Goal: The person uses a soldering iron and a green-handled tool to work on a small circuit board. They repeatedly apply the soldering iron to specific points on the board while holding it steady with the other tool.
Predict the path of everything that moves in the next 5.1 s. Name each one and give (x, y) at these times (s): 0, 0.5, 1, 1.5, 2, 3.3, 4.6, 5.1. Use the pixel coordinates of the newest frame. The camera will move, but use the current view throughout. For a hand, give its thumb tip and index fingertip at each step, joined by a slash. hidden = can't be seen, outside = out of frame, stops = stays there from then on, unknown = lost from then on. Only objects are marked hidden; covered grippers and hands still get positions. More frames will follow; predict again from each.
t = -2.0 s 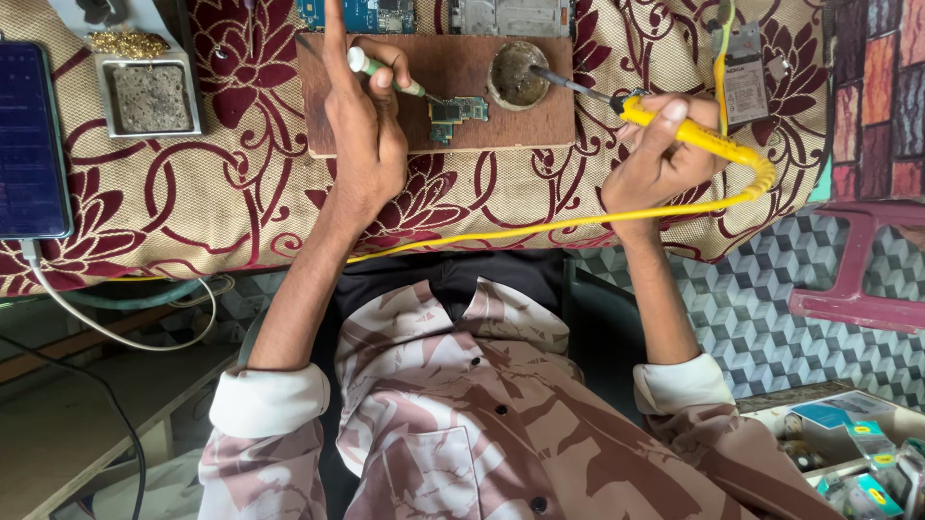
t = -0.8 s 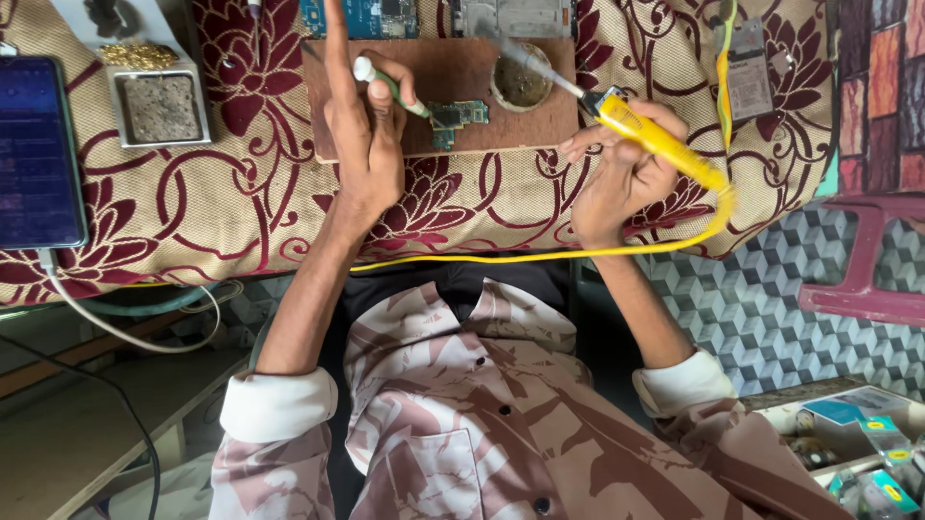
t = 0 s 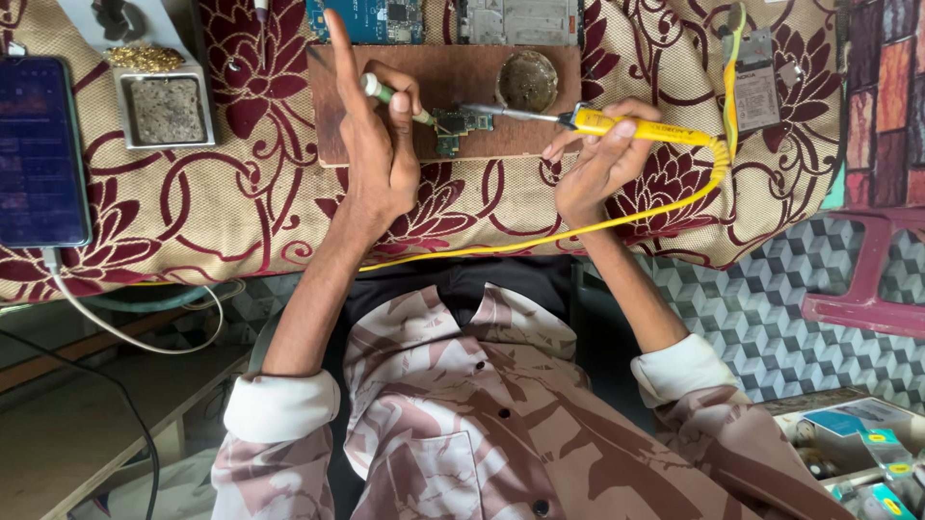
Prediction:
yellow soldering iron: (598, 123) (582, 157) (580, 153) stops
right hand: (633, 128)/(612, 109) (609, 164)/(600, 144) (610, 164)/(598, 147) (615, 160)/(597, 144) (618, 163)/(605, 146) (618, 152)/(602, 137) (616, 147)/(599, 133) (614, 155)/(601, 139)

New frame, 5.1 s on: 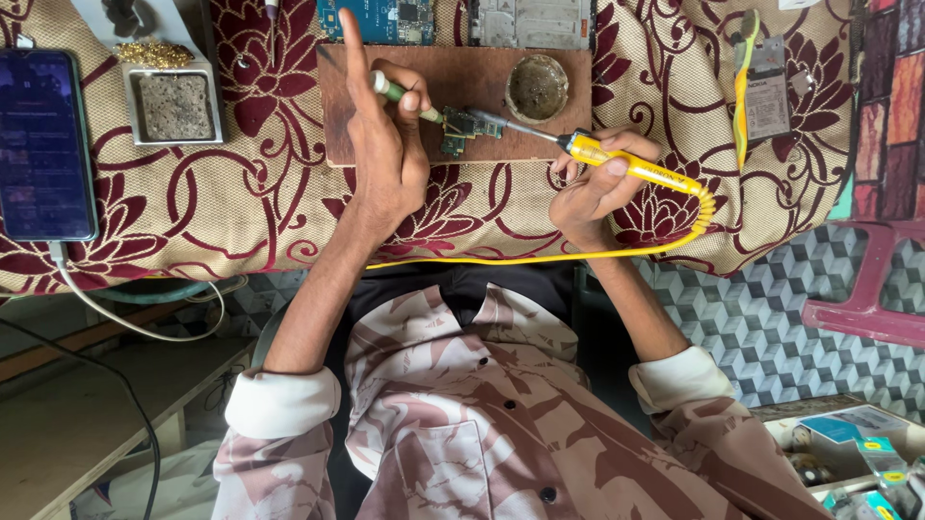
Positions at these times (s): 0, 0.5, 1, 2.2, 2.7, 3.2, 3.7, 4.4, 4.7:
yellow soldering iron: (593, 152) (592, 147) (587, 148) (574, 19) (604, 124) (601, 113) (602, 108) (604, 103) (601, 101)
green-handled screwdriver: (412, 103) (412, 101) (413, 101) (424, 80) stops
left hand: (408, 87)/(340, 20) (407, 86)/(340, 19) (398, 88)/(340, 26) (429, 50)/outside (414, 72)/(349, 6) (416, 62)/(346, 2) (424, 66)/(364, 13) (424, 67)/(368, 13) (424, 68)/(377, 19)
right hand: (621, 159)/(609, 142) (622, 154)/(607, 138) (610, 149)/(599, 139) (543, 28)/(559, 22) (628, 99)/(615, 109) (627, 92)/(608, 103) (629, 87)/(612, 100) (639, 83)/(615, 89) (636, 81)/(614, 89)

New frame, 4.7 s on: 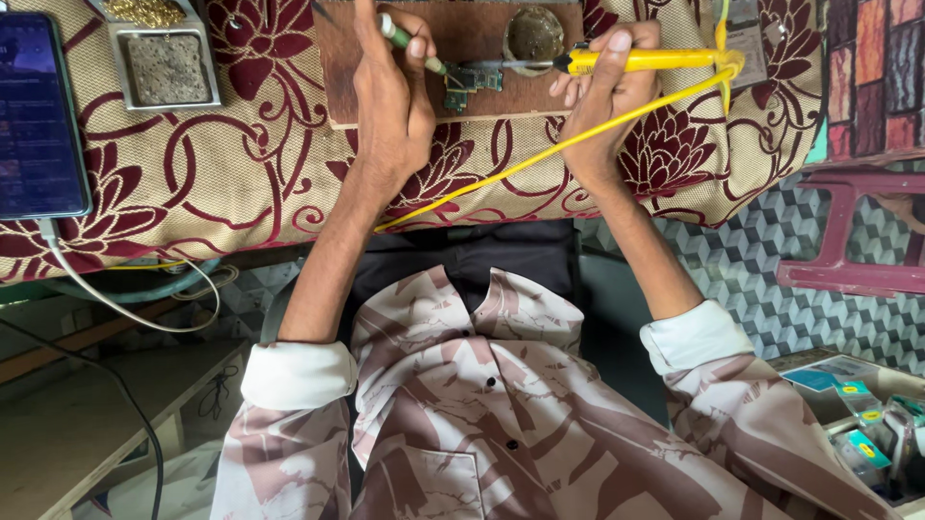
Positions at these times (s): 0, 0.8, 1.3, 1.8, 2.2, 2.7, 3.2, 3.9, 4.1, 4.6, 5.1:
yellow soldering iron: (588, 62) (599, 59) (570, 111) (593, 114) (585, 114) (587, 100) (593, 111) (583, 130) stops
green-handled screwdriver: (419, 51) (413, 49) (399, 22) (393, 35) (394, 44) (386, 52) (386, 63) (381, 75) stops
left hand: (414, 36)/outside (412, 31)/outside (394, 0)/outside (382, 5)/outside (382, 17)/outside (370, 33)/outside (365, 64)/outside (367, 67)/(310, 7) (367, 66)/(306, 5) (367, 65)/outside (370, 64)/(314, 5)
right hand: (622, 38)/(600, 50) (636, 33)/(613, 47) (594, 92)/(573, 101) (611, 110)/(599, 109) (608, 99)/(595, 107) (613, 79)/(596, 90) (629, 100)/(607, 102) (620, 120)/(598, 121) (615, 124)/(595, 124) (614, 123)/(594, 126) (621, 125)/(601, 125)

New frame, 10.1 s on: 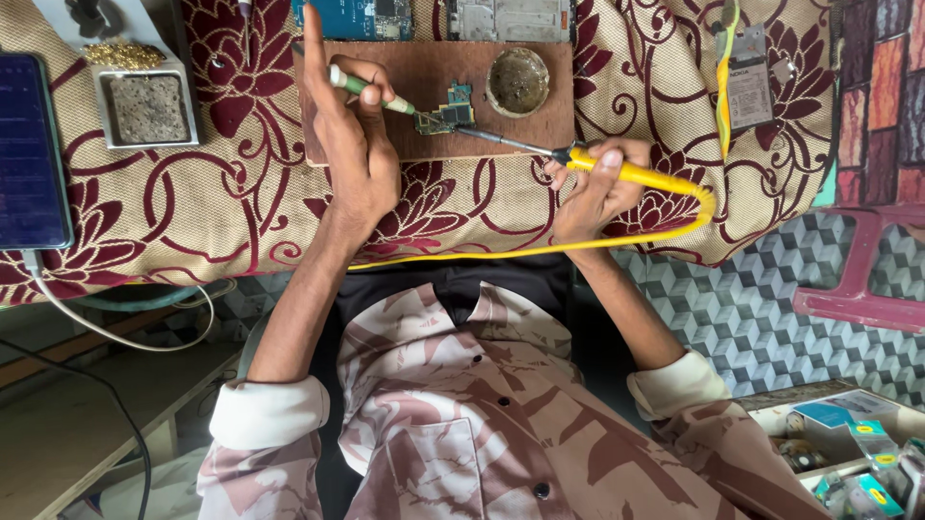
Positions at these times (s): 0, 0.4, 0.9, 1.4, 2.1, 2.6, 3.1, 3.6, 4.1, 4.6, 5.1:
yellow soldering iron: (587, 160) (581, 114) (654, 121) (654, 104) (662, 126) (619, 145) (606, 150) stops
green-handled screwdriver: (377, 94) (385, 89) stops
left hand: (360, 91)/(309, 29) (368, 91)/(315, 24) (384, 81)/(324, 25) (384, 77)/(326, 24) (384, 85)/(329, 23) (384, 85)/(325, 29) (376, 96)/(318, 20) (377, 102)/(317, 21) (379, 109)/(318, 20) (384, 114)/(321, 22) (384, 92)/(328, 28)
right hand: (614, 152)/(603, 151) (597, 85)/(593, 100) (691, 108)/(677, 116) (685, 85)/(669, 98) (707, 120)/(678, 124) (662, 142)/(624, 133) (645, 144)/(611, 143) stops

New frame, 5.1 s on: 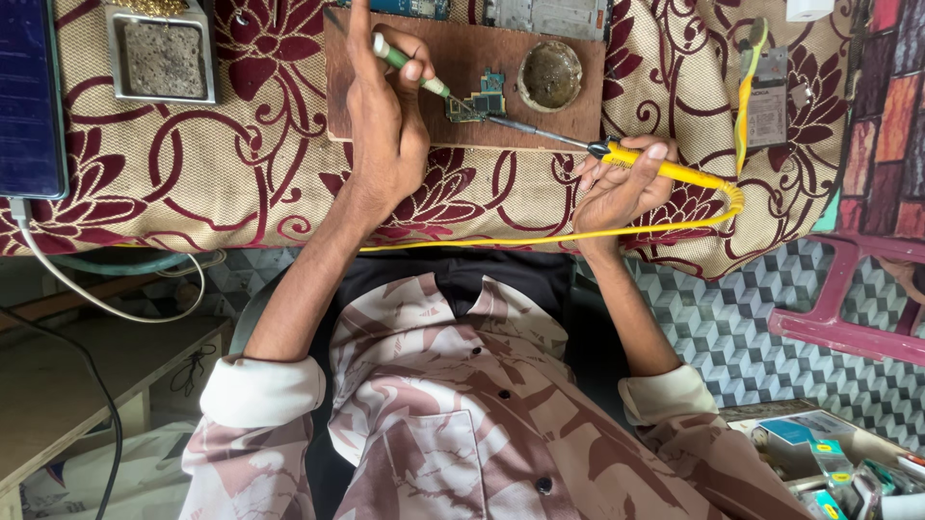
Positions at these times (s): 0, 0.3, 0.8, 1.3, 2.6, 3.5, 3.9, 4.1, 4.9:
yellow soldering iron: (622, 156) (621, 157) (622, 156) (624, 157) (605, 166) (684, 142) (642, 114) (635, 111) (602, 149)
green-handled screwdriver: (415, 71) (415, 71) (414, 70) (414, 70) (420, 63) (418, 50) (408, 51) (408, 53) (401, 56)
left hand: (404, 72)/outside (405, 72)/(356, 2) (405, 65)/(357, 0) (408, 65)/(359, 4) (411, 55)/outside (411, 43)/outside (403, 31)/outside (402, 25)/outside (383, 45)/outside
right hand: (662, 152)/(628, 149) (661, 154)/(628, 149) (665, 150)/(630, 148) (665, 152)/(632, 149) (632, 150)/(621, 168) (718, 140)/(696, 141) (659, 99)/(645, 110) (649, 100)/(638, 113) (640, 143)/(607, 137)

